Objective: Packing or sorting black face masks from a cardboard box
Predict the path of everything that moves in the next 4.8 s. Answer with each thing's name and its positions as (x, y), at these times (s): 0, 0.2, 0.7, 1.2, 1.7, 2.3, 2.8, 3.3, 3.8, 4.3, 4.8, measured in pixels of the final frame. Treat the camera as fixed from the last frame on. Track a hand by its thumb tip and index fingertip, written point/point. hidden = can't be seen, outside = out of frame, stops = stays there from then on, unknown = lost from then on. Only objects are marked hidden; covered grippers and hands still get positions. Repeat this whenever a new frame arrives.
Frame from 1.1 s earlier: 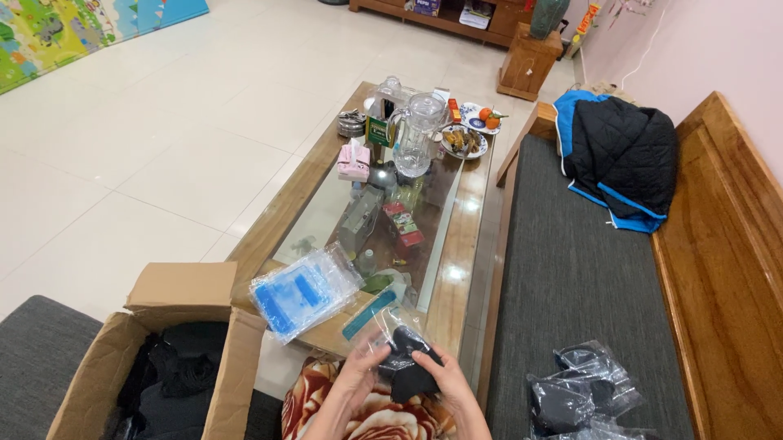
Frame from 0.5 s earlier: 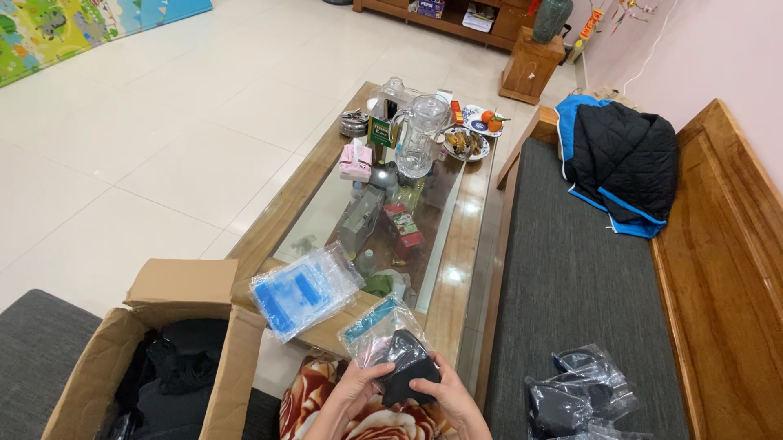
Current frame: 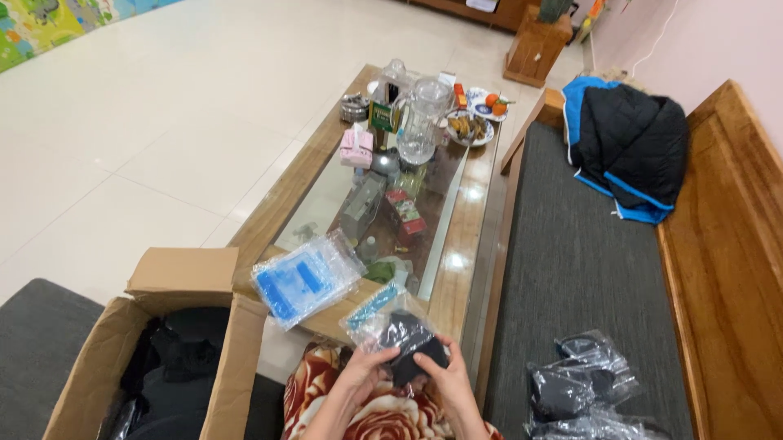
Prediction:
black face mask: (410, 346) (411, 337) (402, 329) (404, 360) (374, 334) (407, 331) (411, 328) (416, 330) (416, 333) (508, 344) (540, 416)
clear plastic bag with blue label: (393, 328) (395, 326) (400, 329) (399, 355) (384, 337) (407, 329) (411, 328) (416, 326) (417, 330) (513, 340) (545, 412)
left hand: (400, 348)/(395, 333) (403, 346)/(394, 323) (413, 356)/(410, 338) (383, 350)/(387, 323) (364, 334)/(377, 329) (393, 342)/(397, 300) (394, 334)/(401, 312) (397, 333)/(400, 312) (394, 340)/(388, 305) (348, 392)/(354, 376) (344, 391)/(350, 379)
right hand: (417, 354)/(434, 339) (427, 346)/(433, 335) (422, 343)/(432, 330) (424, 358)/(422, 330) (420, 350)/(465, 315) (409, 347)/(422, 315) (414, 340)/(420, 317) (413, 347)/(431, 310) (411, 347)/(423, 318) (508, 355)/(519, 351) (547, 421)/(560, 427)

